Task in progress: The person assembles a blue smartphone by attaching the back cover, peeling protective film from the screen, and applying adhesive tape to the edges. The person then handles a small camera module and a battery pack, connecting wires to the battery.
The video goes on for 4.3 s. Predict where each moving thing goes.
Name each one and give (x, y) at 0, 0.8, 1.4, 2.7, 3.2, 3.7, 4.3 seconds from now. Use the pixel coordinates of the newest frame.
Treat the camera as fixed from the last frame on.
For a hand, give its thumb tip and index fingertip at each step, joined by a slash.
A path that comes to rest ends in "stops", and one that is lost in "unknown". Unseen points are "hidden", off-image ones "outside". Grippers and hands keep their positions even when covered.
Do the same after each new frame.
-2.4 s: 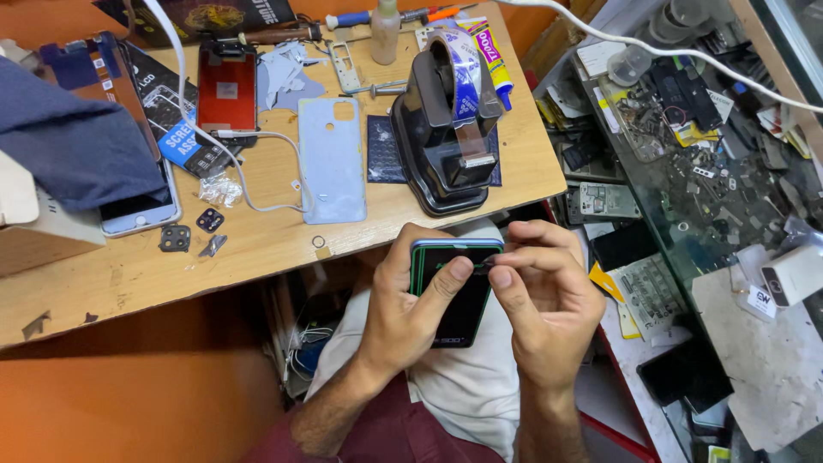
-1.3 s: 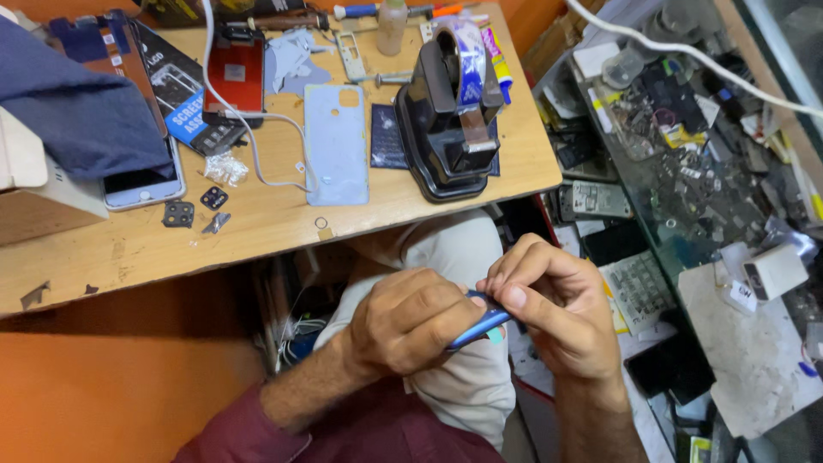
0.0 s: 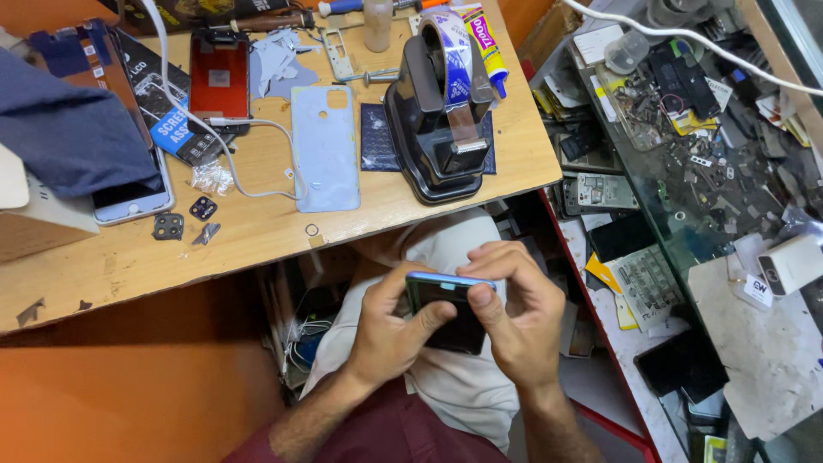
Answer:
blue smartphone with green-printed screen protector: (450, 309) (410, 229) (423, 250) (403, 249) (410, 278) (415, 329) (429, 295)
strip of clear tape: hidden (462, 135) (517, 189) (461, 210) (452, 230) hidden hidden
left hand: (453, 309)/(441, 276) (388, 165)/(429, 176) (401, 185)/(437, 179) (431, 222)/(397, 210) (424, 239)/(425, 224) (424, 265)/(459, 264) (426, 305)/(405, 254)
right hand: (477, 290)/(473, 277) (477, 171)/(475, 174) (521, 193)/(520, 193) (473, 221)/(477, 204) (459, 229)/(458, 239) (450, 280)/(424, 211) (480, 264)/(479, 249)

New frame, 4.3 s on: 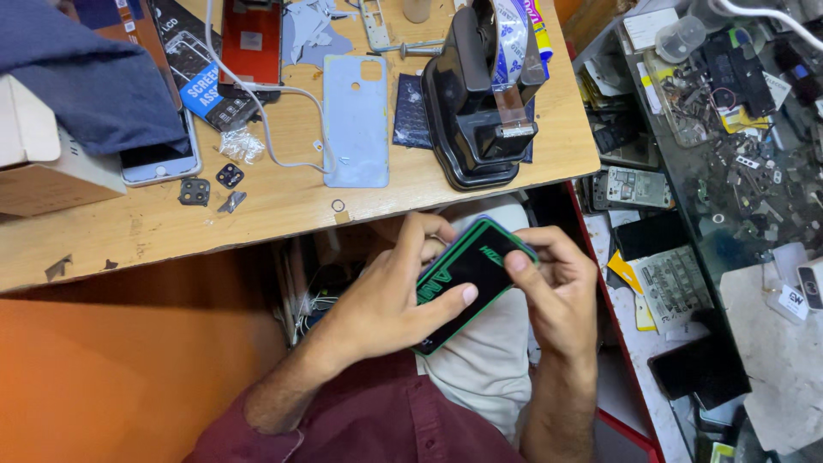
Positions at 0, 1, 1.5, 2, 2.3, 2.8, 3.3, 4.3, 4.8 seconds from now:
blue smartphone with green-printed screen protector: (463, 283) (464, 225) (466, 219) (430, 226) (421, 230) (417, 225) (410, 226) (410, 240) (407, 249)
strip of clear tape: (511, 109) (520, 96) (527, 178) (499, 280) (479, 274) (472, 258) (460, 245) (461, 273) hidden
left hand: (463, 293)/(441, 238) (438, 166)/(471, 141) (443, 164)/(470, 143) (448, 204)/(429, 172) (443, 213)/(418, 185) (439, 210)/(413, 184) (431, 217)/(408, 193) (418, 221)/(396, 191) (415, 230)/(398, 202)
right hand: (518, 254)/(517, 239) (532, 111)/(533, 113) (532, 181)/(532, 179) (493, 286)/(512, 278) (483, 272)/(493, 266) (472, 262)/(483, 261) (456, 253)/(480, 225) (477, 278)/(475, 268) (466, 272)/(470, 277)

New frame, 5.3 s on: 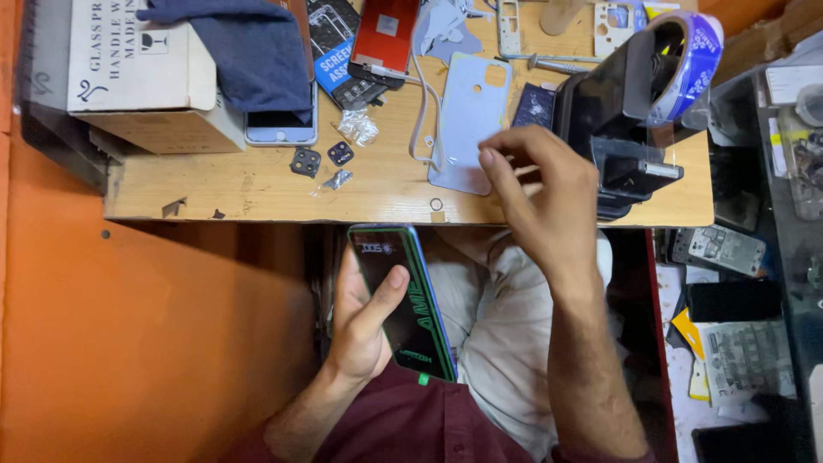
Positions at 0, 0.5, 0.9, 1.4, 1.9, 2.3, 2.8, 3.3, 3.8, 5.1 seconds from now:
blue smartphone with green-printed screen protector: (404, 302) (380, 294) (359, 258) (406, 223) (363, 201) (395, 181) (364, 136) (364, 148) stops
light blue phone back cover: (471, 123) (475, 111) (465, 119) (473, 114) (478, 102) stops
white charging cable: (423, 103) (432, 92) (287, 21) stops
small SIM card tray: hidden hidden hidden hidden hidden (435, 80) (492, 179) (508, 184) (497, 132) (486, 69)
left hand: (402, 274)/(387, 221) (361, 263)/(350, 216) (337, 225)/(328, 188) (375, 175)/(396, 118) (321, 157)/(325, 110) (379, 145)/(363, 100) (371, 89)/(339, 40) (434, 104)/(434, 58) (441, 114)/(439, 85) (460, 20)/(451, 10)
right hand: (489, 164)/(491, 155) (422, 134)/(425, 123) (458, 98)/(472, 97) (467, 112)/(481, 106) (431, 93)/(434, 84) (450, 75)/(462, 73) (504, 185)/(506, 181) (525, 177)/(529, 173) (507, 139)/(510, 127) (495, 74)/(496, 56)

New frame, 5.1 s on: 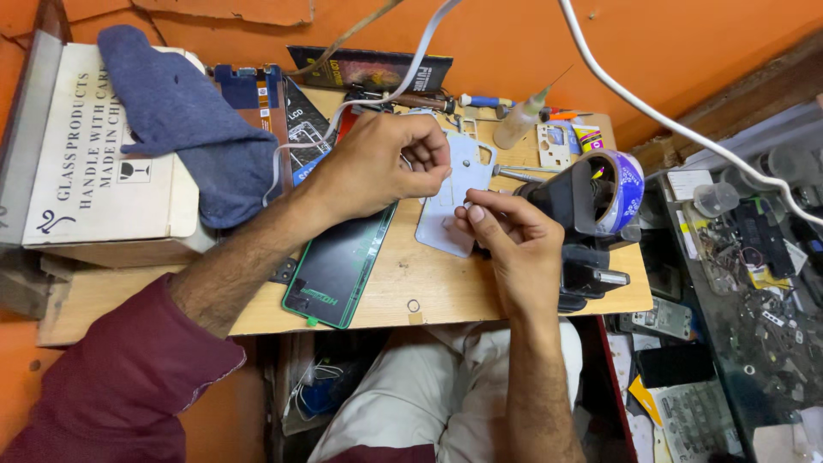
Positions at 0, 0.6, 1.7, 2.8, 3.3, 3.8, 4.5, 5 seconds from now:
small SIM card tray: (467, 206) (448, 197) (470, 205) (471, 206) (474, 206) (469, 207) (476, 202) (476, 199)
tiny white and orange SIM card: hidden hidden hidden hidden (427, 197) (462, 207) (468, 197) (468, 195)
left hand: (446, 173)/(438, 165) (450, 181)/(444, 172) (445, 178)/(441, 170) (420, 206)/(413, 200) (429, 205)/(419, 192) (434, 193)/(425, 183) (458, 171)/(467, 152) (460, 173)/(471, 161)
right hand: (475, 211)/(475, 195) (458, 210)/(463, 186) (465, 214)/(476, 176) (471, 207)/(481, 192) (473, 210)/(481, 193) (485, 206)/(476, 191) (493, 203)/(482, 190) (495, 202)/(485, 190)

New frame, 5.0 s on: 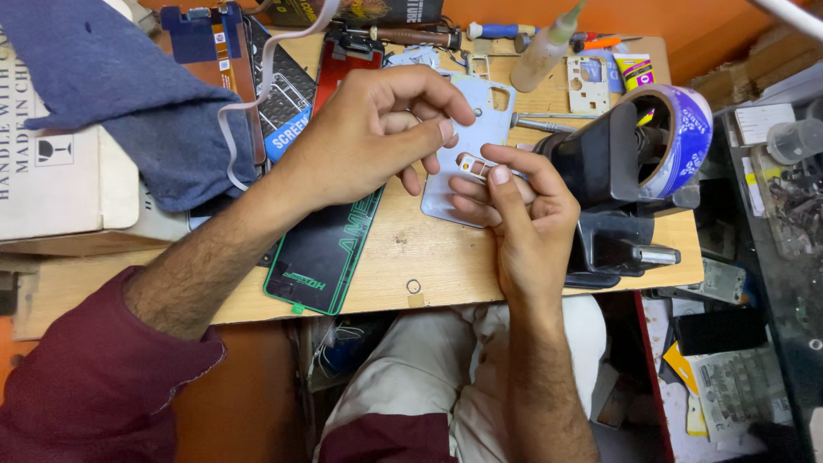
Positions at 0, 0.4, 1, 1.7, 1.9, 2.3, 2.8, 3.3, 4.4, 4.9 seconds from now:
blue smartphone with green-printed screen protector: (328, 231) (328, 231) (328, 231) (328, 231) (328, 231) (328, 231) (328, 231) (328, 231) (346, 220) (352, 194)
small SIM card tray: (476, 166) (487, 147) (475, 133) (470, 139) (471, 140) (482, 147) (482, 159) (492, 190) (454, 320) (470, 334)
tiny white and orange SIM card: (465, 161) (480, 139) (466, 128) (465, 132) (466, 133) (479, 144) (481, 156) (491, 187) (440, 321) (451, 336)
left hand: (448, 133)/(465, 115) (455, 128)/(454, 114) (465, 146)/(467, 112) (462, 147)/(460, 129) (463, 148)/(460, 132) (474, 161)/(470, 145) (475, 167)/(471, 152) (491, 184)/(483, 182) (387, 279)/(307, 209) (429, 250)/(349, 192)
right hand: (501, 169)/(488, 153) (511, 155)/(508, 142) (496, 154)/(499, 139) (487, 157)/(492, 149) (483, 158)/(489, 137) (500, 154)/(492, 145) (494, 166)/(488, 159) (503, 191)/(498, 187) (447, 320)/(445, 314) (462, 337)/(455, 325)

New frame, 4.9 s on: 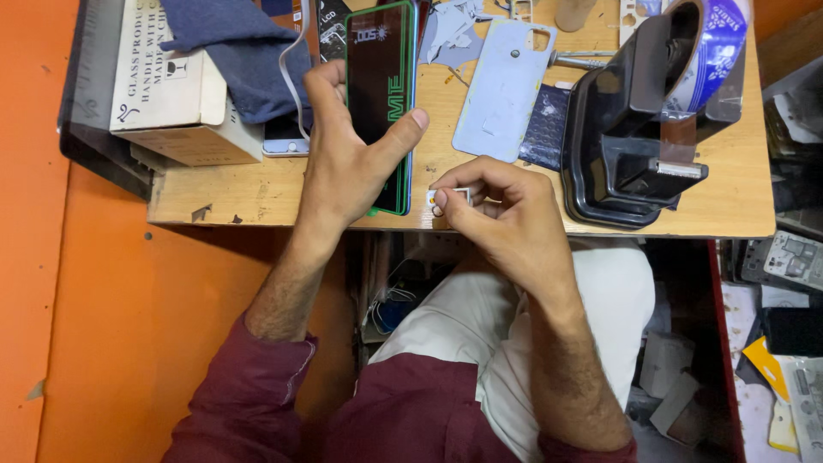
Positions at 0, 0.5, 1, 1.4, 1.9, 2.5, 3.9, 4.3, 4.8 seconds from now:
blue smartphone with green-printed screen protector: (381, 108) (390, 115) (383, 111) (353, 103) (384, 116) (385, 133) (443, 168) (444, 170) (439, 165)
small SIM card tray: (450, 198) (460, 198) (464, 193) (455, 176) (483, 140) (478, 137) (486, 144) (482, 150) hidden
left hand: (416, 118)/(358, 71) (445, 128)/(371, 76) (444, 131)/(358, 88) (422, 116)/(330, 88) (404, 113)/(369, 89) (394, 136)/(360, 96) (469, 149)/(465, 140) (470, 154)/(466, 144) (461, 157)/(461, 123)
right hand: (442, 198)/(438, 191) (452, 197)/(449, 190) (452, 192)/(459, 172) (447, 180)/(478, 160) (476, 152)/(509, 123) (484, 151)/(502, 138) (499, 154)/(506, 136) (490, 168)/(498, 150) (484, 167)/(502, 140)

